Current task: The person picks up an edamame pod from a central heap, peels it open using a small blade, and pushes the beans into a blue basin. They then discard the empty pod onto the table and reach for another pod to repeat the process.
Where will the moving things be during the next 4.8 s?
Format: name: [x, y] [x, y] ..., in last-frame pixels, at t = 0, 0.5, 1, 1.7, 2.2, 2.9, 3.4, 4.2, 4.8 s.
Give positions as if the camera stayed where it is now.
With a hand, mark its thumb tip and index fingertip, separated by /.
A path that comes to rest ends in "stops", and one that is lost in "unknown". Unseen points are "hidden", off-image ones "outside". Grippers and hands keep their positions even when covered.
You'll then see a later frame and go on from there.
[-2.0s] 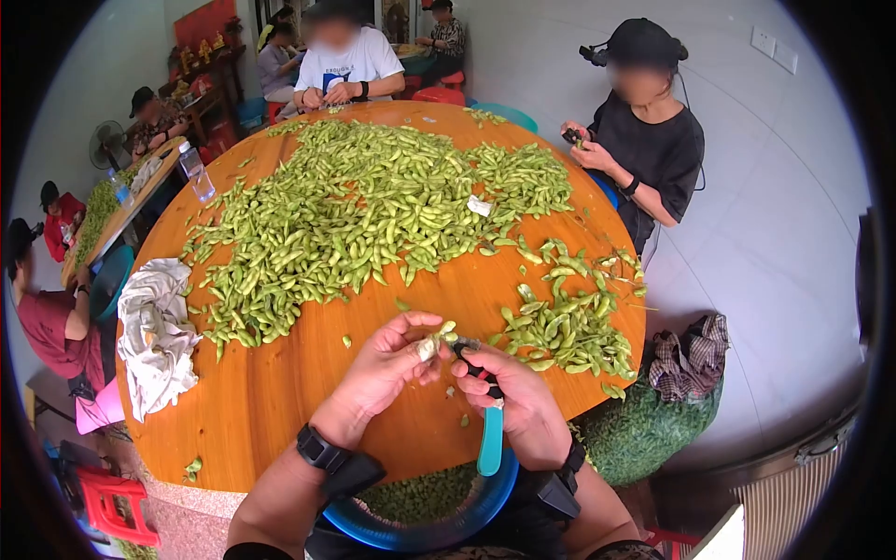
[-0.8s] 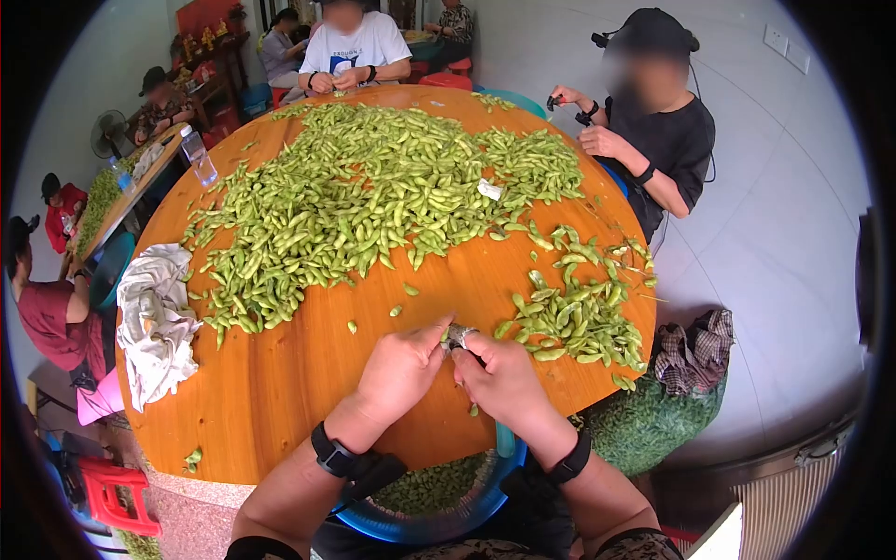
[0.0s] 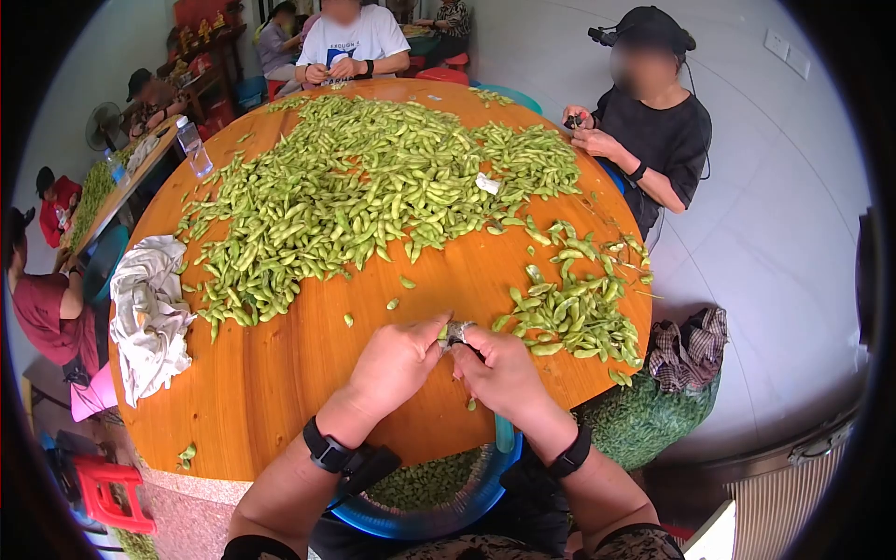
small blade tool with teal handle: [496, 391] [501, 387] [502, 387] [504, 385] [500, 381] [544, 360] [564, 379] [521, 409] [578, 366]
green edamame pod: [444, 333] [448, 333] [448, 335] [452, 330] [454, 320] [516, 294] hidden hidden hidden
left hand: [438, 346]/[447, 318] [439, 348]/[459, 318] [437, 347]/[456, 316] [441, 333]/[462, 324] [438, 337]/[454, 326] [426, 342]/[440, 337] [451, 360]/[462, 347] [470, 368]/[488, 337] [409, 313]/[410, 301]
right hand: [455, 351]/[452, 359] [464, 345]/[455, 351] [463, 348]/[456, 356] [465, 341]/[458, 348] [471, 330]/[462, 334] [533, 306]/[520, 302] [548, 334]/[541, 343] [494, 372]/[482, 372] [572, 323]/[566, 333]

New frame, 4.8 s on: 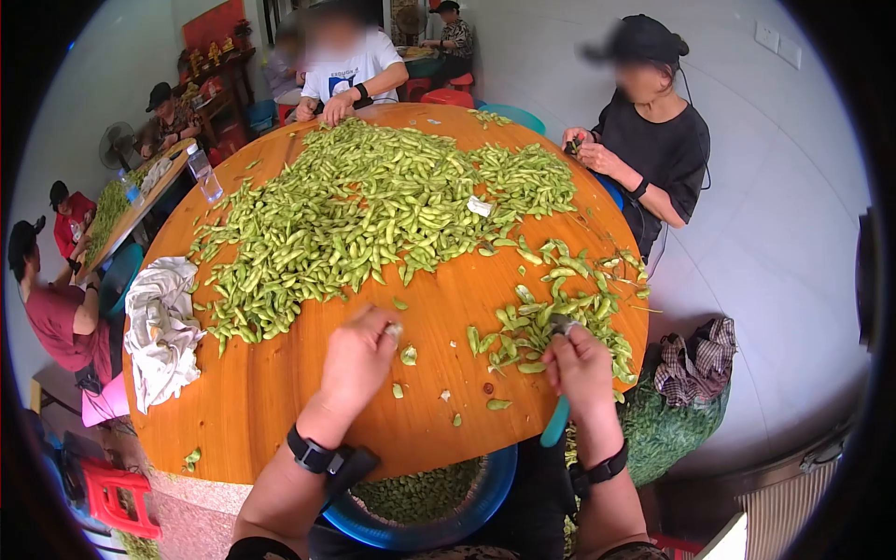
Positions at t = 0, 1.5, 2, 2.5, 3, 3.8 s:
small blade tool with teal handle: [563, 384] [515, 410] [562, 384] stops
left hand: [395, 333]/[397, 321] [448, 400]/[471, 364] [405, 348]/[408, 337] [430, 464]/[440, 454] [457, 448]/[458, 438] [382, 329]/[382, 321]
right hand: [556, 340]/[550, 351] [485, 372]/[482, 366] [551, 347]/[547, 337] stops

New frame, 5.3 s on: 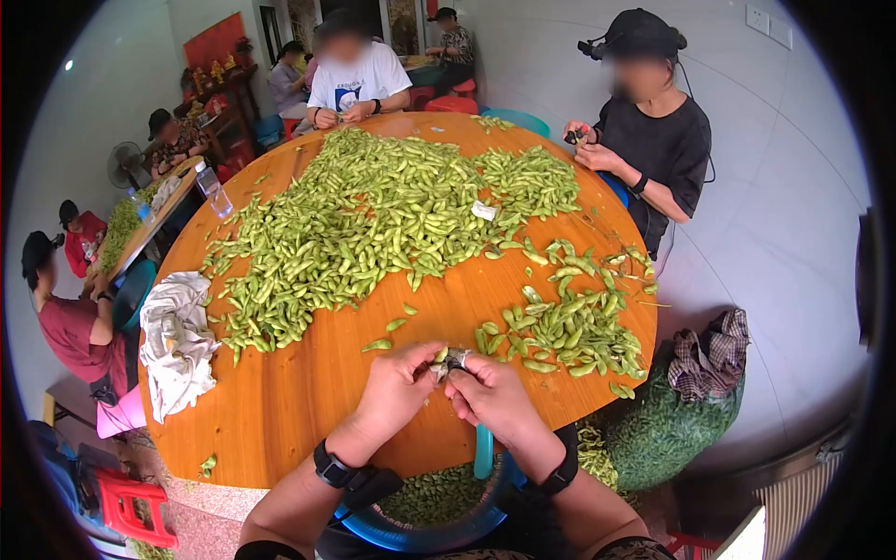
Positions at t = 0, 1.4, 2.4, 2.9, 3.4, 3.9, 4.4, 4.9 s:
small blade tool with teal handle: [480, 413] [482, 414] [470, 418] [476, 418] [480, 411] [484, 419] [488, 421] [523, 406]
green edamame pod: [441, 356] [433, 361] [427, 365] [434, 360] [439, 354] [449, 363] [454, 362] [457, 393]
left hand: [434, 374]/[444, 348] [424, 352]/[442, 348] [419, 355]/[435, 351] [417, 350]/[432, 333] [429, 353]/[443, 343] [442, 369]/[445, 352] [448, 378]/[446, 369] [385, 333]/[390, 319]
right hand: [452, 375]/[449, 388] [452, 385]/[443, 378] [443, 386]/[435, 381] [451, 383]/[445, 380] [455, 380]/[452, 378] [460, 383]/[450, 375] [466, 382]/[458, 376] [506, 364]/[495, 354]

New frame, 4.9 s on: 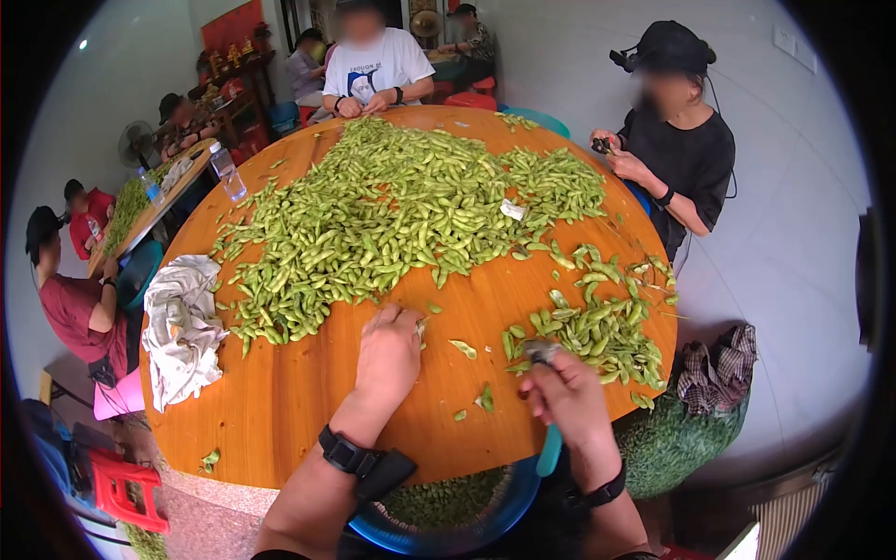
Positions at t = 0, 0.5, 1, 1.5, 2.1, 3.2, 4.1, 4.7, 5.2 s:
small blade tool with teal handle: [552, 413] [515, 420] [507, 421] [505, 426] [531, 429] [530, 396] [570, 408] [525, 426] [520, 417]
green edamame pod: [421, 326] [476, 356] [473, 366] [461, 365] [484, 381] hidden hidden hidden hidden
green edamame pod: [395, 345] [395, 345] [395, 345] [395, 345] [395, 345] [395, 345] [424, 347] [479, 379] [477, 371]
left hand: [409, 331]/[415, 317] [463, 372]/[480, 348] [464, 379]/[475, 355] [456, 366]/[465, 354] [472, 378]/[487, 341] [498, 407]/[510, 366] [415, 352]/[426, 339] [463, 393]/[482, 351] [463, 380]/[487, 347]
right hand: [537, 369]/[526, 359] [488, 379]/[481, 389] [482, 382]/[477, 389] [478, 385]/[471, 387] [507, 389]/[494, 375] [510, 389]/[513, 387] [548, 378]/[544, 374] [492, 390]/[489, 403] [492, 375]/[482, 378]

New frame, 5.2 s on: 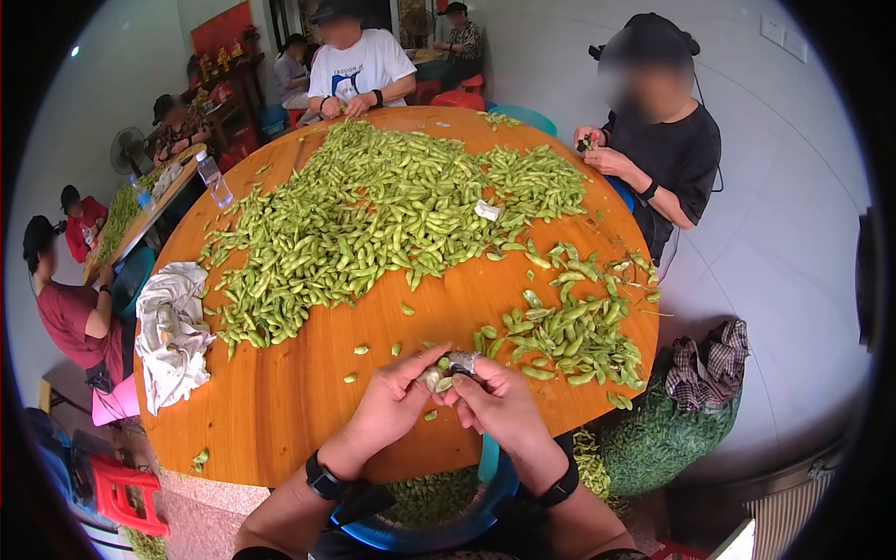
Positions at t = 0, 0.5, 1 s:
left hand: [430, 381]/[453, 349] [431, 380]/[452, 366] [428, 381]/[433, 365]

